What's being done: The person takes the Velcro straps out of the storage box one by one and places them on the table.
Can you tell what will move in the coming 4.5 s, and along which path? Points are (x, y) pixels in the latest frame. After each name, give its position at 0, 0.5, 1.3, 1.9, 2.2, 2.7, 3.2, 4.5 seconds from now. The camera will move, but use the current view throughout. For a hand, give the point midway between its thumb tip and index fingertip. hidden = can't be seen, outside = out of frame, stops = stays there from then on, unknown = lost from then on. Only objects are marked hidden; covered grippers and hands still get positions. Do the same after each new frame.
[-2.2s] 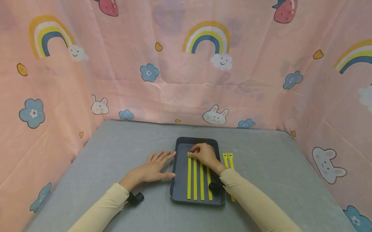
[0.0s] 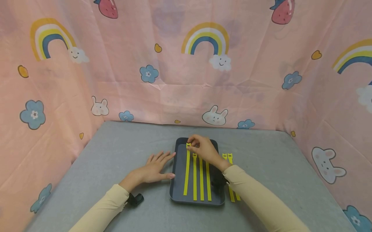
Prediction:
yellow Velcro strap: (187, 169) (188, 158) (195, 150) (221, 153) (233, 161) (247, 173) (248, 177) (243, 179)
right hand: (192, 145) (193, 136) (204, 128) (228, 129) (239, 135) (249, 146) (249, 151) (242, 154)

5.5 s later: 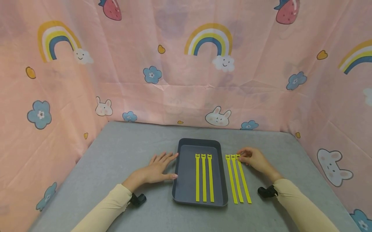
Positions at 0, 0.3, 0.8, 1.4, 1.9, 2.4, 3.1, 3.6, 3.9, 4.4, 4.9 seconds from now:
right hand: (242, 155) (242, 156) (243, 156) (245, 139) (236, 138) (223, 137) (209, 145) (205, 148) (203, 150) (202, 155) (201, 155)

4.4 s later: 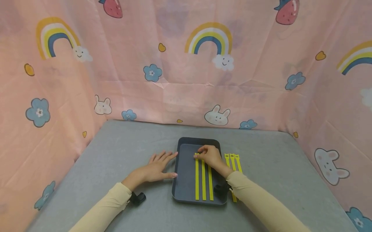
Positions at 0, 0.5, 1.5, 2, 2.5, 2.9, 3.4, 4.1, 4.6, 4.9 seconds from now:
yellow Velcro strap: (197, 177) (197, 177) (197, 176) (196, 175) (194, 172) (196, 162) (202, 155) (225, 150) (243, 153) (253, 161)
right hand: (201, 153) (201, 154) (201, 154) (200, 154) (199, 149) (200, 139) (207, 129) (232, 123) (248, 126) (256, 134)

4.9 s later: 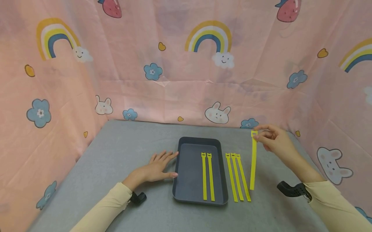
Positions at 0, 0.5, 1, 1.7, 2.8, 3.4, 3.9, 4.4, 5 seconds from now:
yellow Velcro strap: (254, 160) (260, 179) (256, 183) (251, 179) (249, 178) (248, 177) (248, 178) (247, 175) (247, 175)
right hand: (257, 133) (258, 149) (254, 154) (250, 153) (248, 154) (247, 155) (248, 154) (244, 143) (221, 152)

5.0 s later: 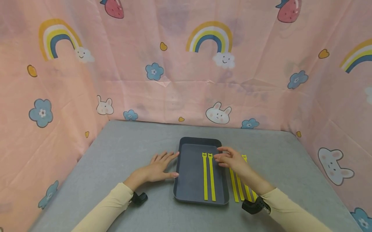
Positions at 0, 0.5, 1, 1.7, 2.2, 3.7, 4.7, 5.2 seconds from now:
yellow Velcro strap: (205, 177) (205, 177) (205, 176) (199, 174) (194, 174) stops
right hand: (222, 152) (212, 162) (209, 163) (202, 162) (197, 162) (198, 148) (198, 152) (198, 153)

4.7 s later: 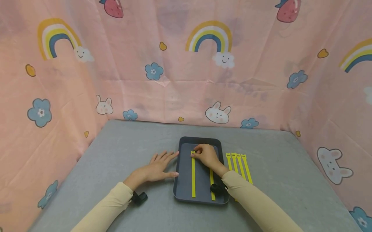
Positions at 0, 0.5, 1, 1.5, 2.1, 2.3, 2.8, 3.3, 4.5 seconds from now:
yellow Velcro strap: (194, 174) (193, 174) (192, 174) (190, 172) (194, 163) (195, 161) (202, 155) (223, 155) (265, 180)
right hand: (197, 152) (198, 153) (197, 152) (196, 149) (199, 139) (201, 137) (210, 130) (231, 129) (269, 153)

